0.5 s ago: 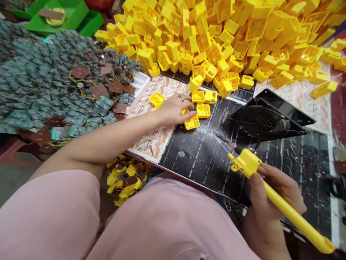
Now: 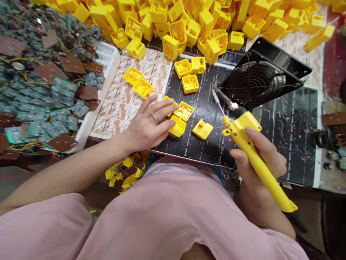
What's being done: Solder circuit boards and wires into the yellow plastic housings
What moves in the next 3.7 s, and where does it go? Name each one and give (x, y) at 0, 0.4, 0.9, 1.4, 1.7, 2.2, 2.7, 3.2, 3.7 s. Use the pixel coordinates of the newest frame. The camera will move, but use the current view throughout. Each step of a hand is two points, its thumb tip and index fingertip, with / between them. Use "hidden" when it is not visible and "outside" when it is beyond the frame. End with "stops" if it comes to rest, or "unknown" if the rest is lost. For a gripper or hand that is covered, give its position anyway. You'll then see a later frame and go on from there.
yellow soldering iron: (253, 153) (219, 134) (227, 135) (225, 132) (219, 109) (225, 105) (215, 113) (216, 119) (220, 126)
yellow plastic housing: (177, 126) (173, 138) (173, 139) (173, 137) (177, 139) stops
yellow plastic housing: (202, 129) (201, 131) (207, 137) (205, 137) (194, 143) stops
yellow plastic housing: (169, 105) (167, 107) (167, 107) (167, 107) (167, 106) (175, 117) (180, 124) stops
yellow plastic housing: (184, 110) (185, 112) (185, 112) (185, 112) (185, 112) (198, 119) (197, 126) (196, 126) (199, 126)
yellow plastic housing: (143, 88) (143, 88) (143, 88) (143, 88) (143, 88) (143, 88) (154, 100) (155, 111) (155, 111)
yellow plastic housing: (133, 76) (133, 76) (133, 76) (133, 76) (133, 76) (133, 76) (140, 85) (147, 97) (149, 94)
left hand: (170, 129)/(174, 127) (170, 146)/(174, 125) (169, 141)/(180, 128) (170, 140)/(176, 126) (168, 114)/(168, 101) (171, 122)/(183, 111) (157, 107)/(160, 92) (143, 98)/(154, 94) (139, 90)/(140, 91)
right hand: (225, 149)/(242, 131) (202, 139)/(202, 131) (214, 132)/(210, 123) (203, 145)/(207, 129) (191, 130)/(194, 111) (201, 119)/(203, 108) (198, 123)/(196, 112) (199, 127)/(197, 117) (204, 133)/(200, 123)

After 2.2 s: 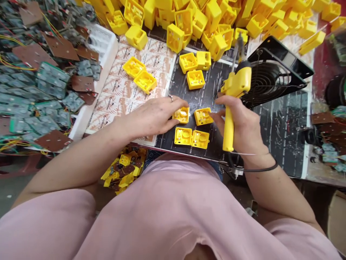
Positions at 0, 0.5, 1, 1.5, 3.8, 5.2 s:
yellow soldering iron: (231, 103) (222, 111) (223, 116) (227, 123) (241, 139) (240, 137)
yellow plastic housing: (181, 114) (188, 121) stops
yellow plastic housing: (203, 116) (203, 123) (202, 123) (207, 123) stops
yellow plastic housing: (145, 82) (155, 95) (171, 133) stops
yellow plastic housing: (134, 68) (142, 78) (148, 92) (150, 89) (174, 115) (174, 115)
left hand: (175, 118)/(186, 108) (159, 103)/(162, 87) (145, 92)/(155, 88) (140, 83)/(139, 85) (117, 24)/(101, 16) outside
right hand: (207, 116)/(208, 105) (203, 120)/(203, 109) (205, 124)/(204, 114) (209, 131)/(207, 120) (222, 130)/(220, 127) (222, 128)/(222, 121)

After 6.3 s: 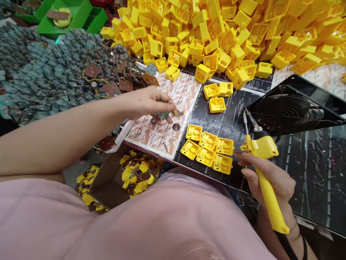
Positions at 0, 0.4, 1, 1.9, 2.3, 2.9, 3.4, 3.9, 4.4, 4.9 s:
yellow soldering iron: (263, 173) (301, 185) (289, 183) (249, 179) (242, 176) (266, 186) (268, 185) (257, 176) (250, 183) (266, 184)
small green and brown circuit board: (163, 116) (178, 112) stops
left hand: (176, 108)/(173, 117) (169, 131)/(169, 133) (184, 126)/(186, 125) (185, 129)/(186, 129) (186, 128)/(186, 129) (187, 129)/(186, 128) (186, 127)/(185, 128) (187, 128)/(188, 130) (185, 132)/(184, 134) (185, 133)/(184, 135)
right hand: (240, 166)/(239, 154) (290, 175)/(306, 156) (279, 167)/(289, 154) (223, 164)/(233, 161) (219, 160)/(228, 166) (231, 162)/(239, 166) (238, 164)/(245, 162) (231, 162)/(246, 147) (221, 167)/(230, 173) (229, 167)/(234, 169)

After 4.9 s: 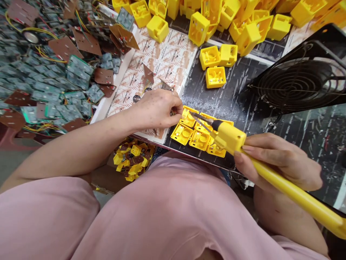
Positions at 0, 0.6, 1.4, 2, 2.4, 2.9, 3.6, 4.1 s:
yellow soldering iron: (265, 170) (263, 165) (268, 184) (233, 194) (251, 203) (249, 183) (257, 189) (251, 188)
left hand: (175, 114)/(175, 116) (175, 101)/(172, 97) (170, 126)/(170, 132) (170, 129)/(166, 134) (170, 128)/(165, 134) (164, 112)/(165, 111) (171, 122)/(173, 125) (174, 124)/(175, 129)
right hand: (224, 151)/(230, 154) (234, 144)/(269, 126) (239, 162)/(272, 156) (205, 173)/(214, 182) (218, 171)/(223, 180) (220, 166)/(247, 154) (230, 165)/(260, 163) (223, 167)/(234, 159)

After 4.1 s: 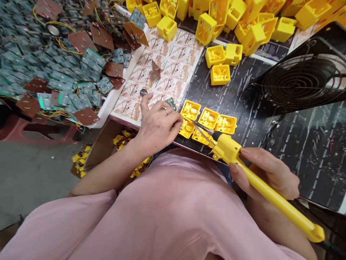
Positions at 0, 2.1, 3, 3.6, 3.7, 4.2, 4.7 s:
yellow soldering iron: (254, 179) (276, 167) (299, 171) (300, 174) (300, 174) (276, 171) (274, 172)
small green and brown circuit board: (156, 71) (143, 92) (188, 109) hidden hidden hidden hidden
left hand: (178, 118)/(179, 124) (166, 88)/(164, 82) (195, 102)/(198, 109) (199, 103)/(196, 108) (199, 104)/(195, 107) (198, 107)/(195, 110) (200, 107)/(196, 110)
right hand: (226, 160)/(237, 150) (243, 149)/(263, 138) (267, 150)/(301, 141) (263, 152)/(300, 141) (262, 150)/(304, 139) (246, 154)/(266, 146) (241, 149)/(252, 155)

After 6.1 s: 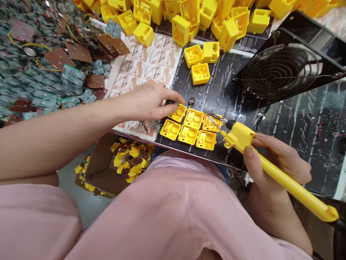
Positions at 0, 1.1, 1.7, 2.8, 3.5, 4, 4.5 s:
yellow soldering iron: (268, 166) (245, 162) (257, 166) (281, 158) (274, 161) (246, 144) (217, 121)
left hand: (174, 105)/(182, 104) (185, 107)/(182, 111) (186, 107)/(180, 112) (188, 111)/(184, 110) (176, 116)/(175, 107) (170, 103)/(180, 104) (173, 104)/(181, 103)
right hand: (237, 146)/(260, 132) (220, 144)/(229, 151) (225, 143)/(234, 151) (266, 154)/(275, 116) (243, 139)/(262, 122) (214, 133)/(213, 124) (193, 117)/(197, 109)

